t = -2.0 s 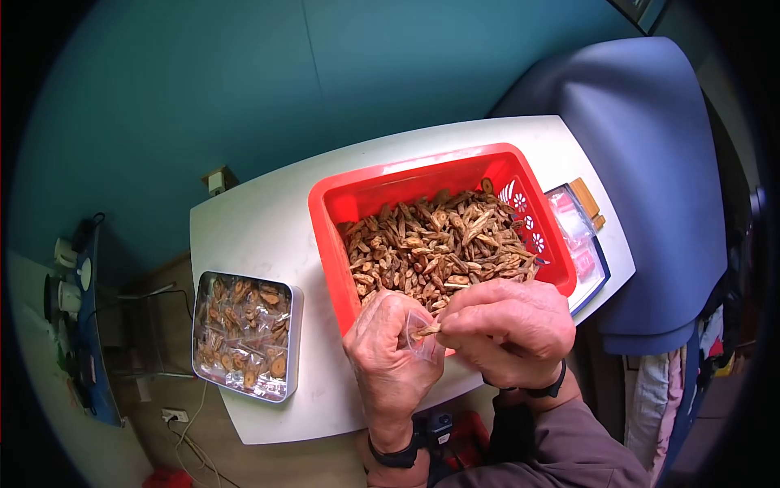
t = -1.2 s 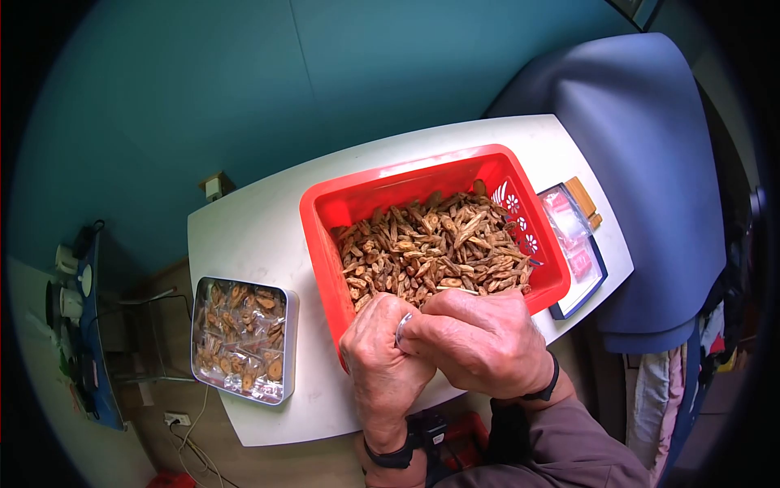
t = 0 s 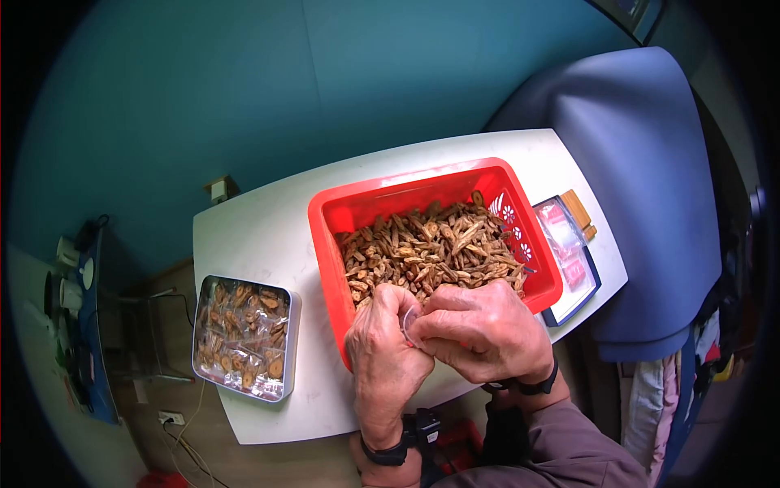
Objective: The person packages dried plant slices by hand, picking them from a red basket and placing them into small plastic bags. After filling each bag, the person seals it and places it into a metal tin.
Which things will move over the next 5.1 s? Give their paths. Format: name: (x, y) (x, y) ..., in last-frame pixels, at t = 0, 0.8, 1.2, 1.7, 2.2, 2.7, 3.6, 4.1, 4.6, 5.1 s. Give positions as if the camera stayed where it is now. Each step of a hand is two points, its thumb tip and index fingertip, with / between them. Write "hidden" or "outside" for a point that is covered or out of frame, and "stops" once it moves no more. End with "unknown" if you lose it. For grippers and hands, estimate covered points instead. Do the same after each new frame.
small clear plastic bag: (412, 325) (506, 432) outside outside outside outside outside outside (230, 390) (224, 363)
dried plant slice: hidden (503, 440) outside outside hidden hidden hidden hidden hidden hidden
left hand: (424, 322)/(408, 311) (491, 445)/(480, 394) outside outside outside outside outside outside (213, 388)/(209, 380) (214, 363)/(222, 361)
right hand: (427, 342)/(418, 330) (543, 428)/(530, 416) outside outside outside outside outside outside (452, 468)/(449, 465) (453, 462)/(451, 459)

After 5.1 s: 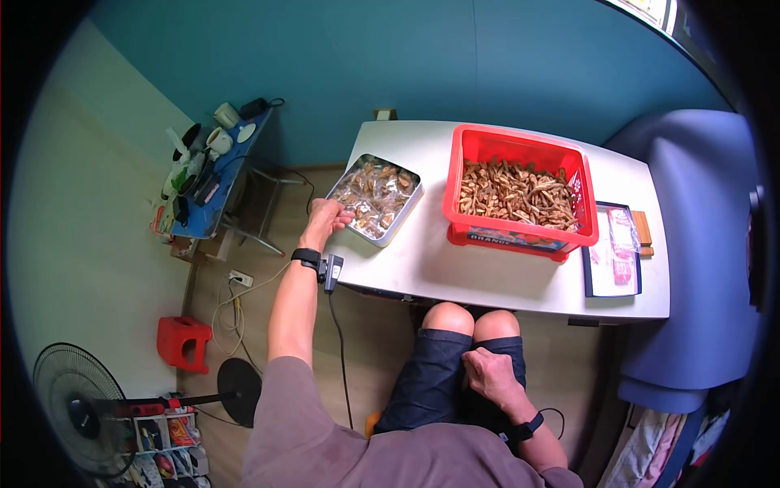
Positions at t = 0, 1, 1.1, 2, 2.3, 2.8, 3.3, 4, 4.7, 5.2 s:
small clear plastic bag: (347, 210) (353, 195) (354, 196) (357, 199) hidden hidden hidden hidden hidden hidden
left hand: (341, 206)/(347, 209) (344, 202)/(352, 192) (347, 202)/(353, 192) (347, 208)/(350, 201) (346, 206)/(348, 188) (431, 334)/(434, 311) (453, 378)/(460, 365) (449, 369)/(455, 366) (468, 364)/(471, 361) (565, 326)/(572, 326)
right hand: (466, 363)/(466, 360) (467, 367)/(465, 359) (466, 367)/(464, 359) (464, 371)/(464, 358) (465, 367)/(467, 361) (515, 370)/(510, 356) unknown

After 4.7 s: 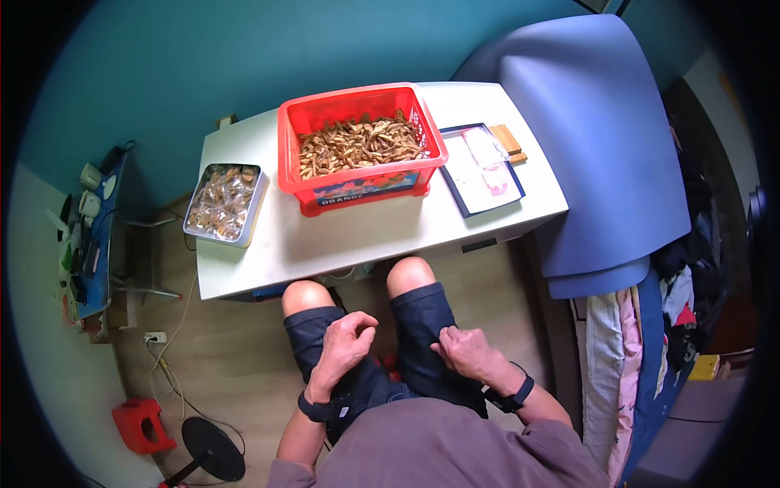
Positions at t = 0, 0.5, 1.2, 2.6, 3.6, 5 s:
small clear plastic bag: hidden hidden hidden hidden (473, 180) (420, 214)
left hand: (367, 325)/(370, 321) (446, 251)/(452, 247) (433, 260)/(437, 258) (437, 260)/(441, 258) (437, 259)/(439, 258) (410, 213)/(416, 221)
right hand: (433, 346)/(447, 343) (483, 201)/(483, 220) (456, 174)/(464, 178) (474, 196)/(477, 189) (469, 188)/(476, 181) (431, 205)/(430, 217)

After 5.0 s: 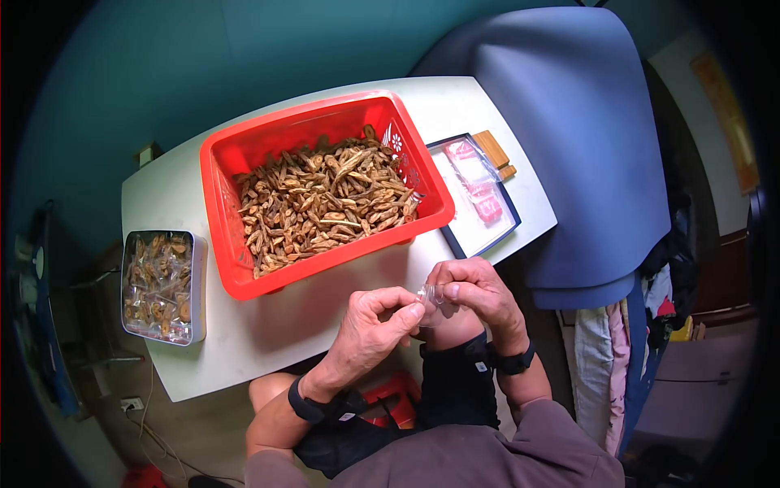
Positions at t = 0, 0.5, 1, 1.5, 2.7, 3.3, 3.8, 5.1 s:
small clear plastic bag: (433, 303) (399, 278) (299, 199) (333, 225) (322, 213) (322, 221) (331, 233) (313, 208)
left hand: (422, 308)/(428, 312) (387, 296)/(387, 300) (315, 213)/(309, 232) (349, 227)/(329, 238) (324, 224)/(324, 231) (320, 229)/(319, 232) stops
right hand: (445, 290)/(443, 301) (485, 255)/(490, 217) (319, 245)/(326, 209) (331, 238)/(324, 211) (334, 229)/(345, 227) (335, 240)/(338, 232) (335, 236)/(351, 236) (334, 247)/(321, 220)

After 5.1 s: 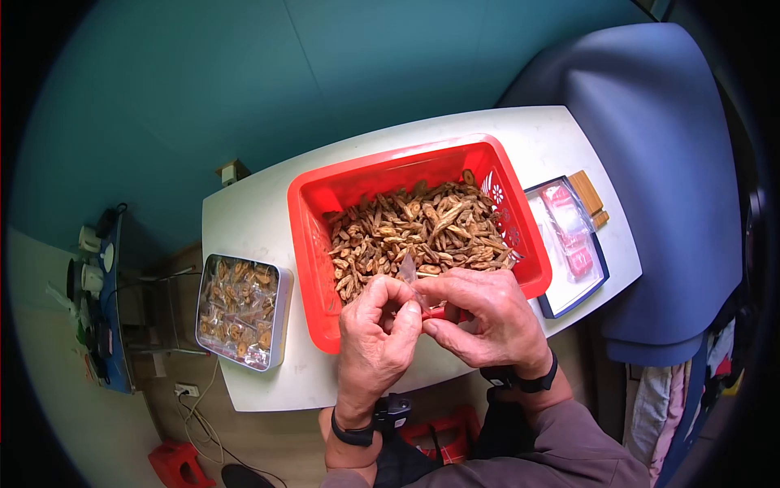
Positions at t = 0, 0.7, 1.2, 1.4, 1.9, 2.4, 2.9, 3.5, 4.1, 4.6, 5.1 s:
small clear plastic bag: (411, 278) (405, 289) (418, 299) (425, 298) (437, 298) (437, 296) (432, 302) (432, 313) (429, 309) (431, 316) (434, 324)
left hand: (412, 300)/(409, 305) (419, 316)/(416, 319) (409, 321)/(407, 324) (410, 319)/(407, 322) (434, 320)/(438, 266) (441, 322)/(441, 281) (443, 323)/(431, 288) (444, 325)/(433, 291) (439, 326)/(426, 299) (439, 334)/(424, 315) (426, 324)/(424, 307)
right hand: (429, 322)/(419, 295) (429, 321)/(427, 311) (433, 310)/(436, 303) (442, 303)/(443, 299) (442, 304)/(450, 305) (450, 308)/(455, 305) (441, 313)/(449, 313) (437, 313)/(447, 311) (431, 315)/(438, 313) (438, 323)/(437, 319) (435, 317)/(445, 317)

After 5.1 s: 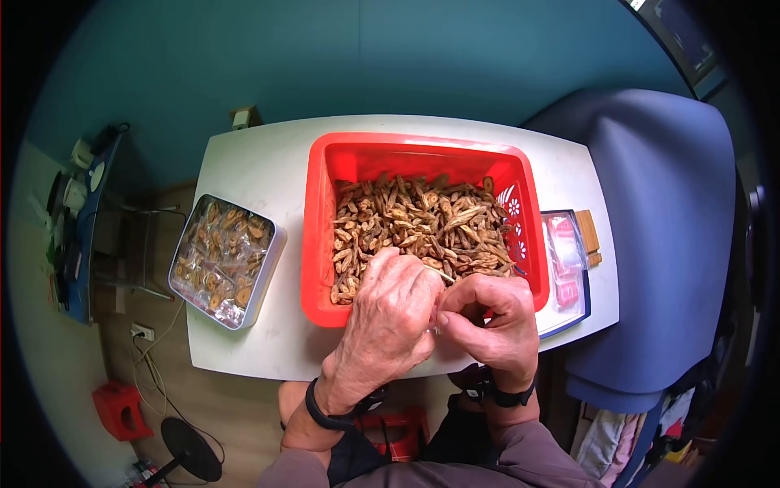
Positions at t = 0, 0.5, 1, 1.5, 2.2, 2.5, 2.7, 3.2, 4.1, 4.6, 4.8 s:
small clear plastic bag: (436, 317) (436, 305) (436, 305) (440, 305) (438, 300) (436, 299) (437, 300) (437, 304) (435, 299) (436, 420) outside
left hand: (426, 316)/(431, 298) (427, 314)/(445, 268) (438, 323)/(441, 279) (439, 324)/(440, 286) (444, 323)/(433, 294) (442, 319)/(430, 294) (442, 321)/(431, 294) (437, 320)/(427, 286) (437, 326)/(433, 296) (442, 459)/(455, 387) outside/(445, 474)
right hand: (441, 310)/(450, 312) (444, 301)/(451, 288) (444, 312)/(456, 269) (449, 301)/(458, 278) (457, 309)/(446, 297) (442, 315)/(443, 295) (444, 312)/(443, 297) (442, 311)/(451, 302) (443, 299)/(449, 290) (449, 423)/(453, 421) outside

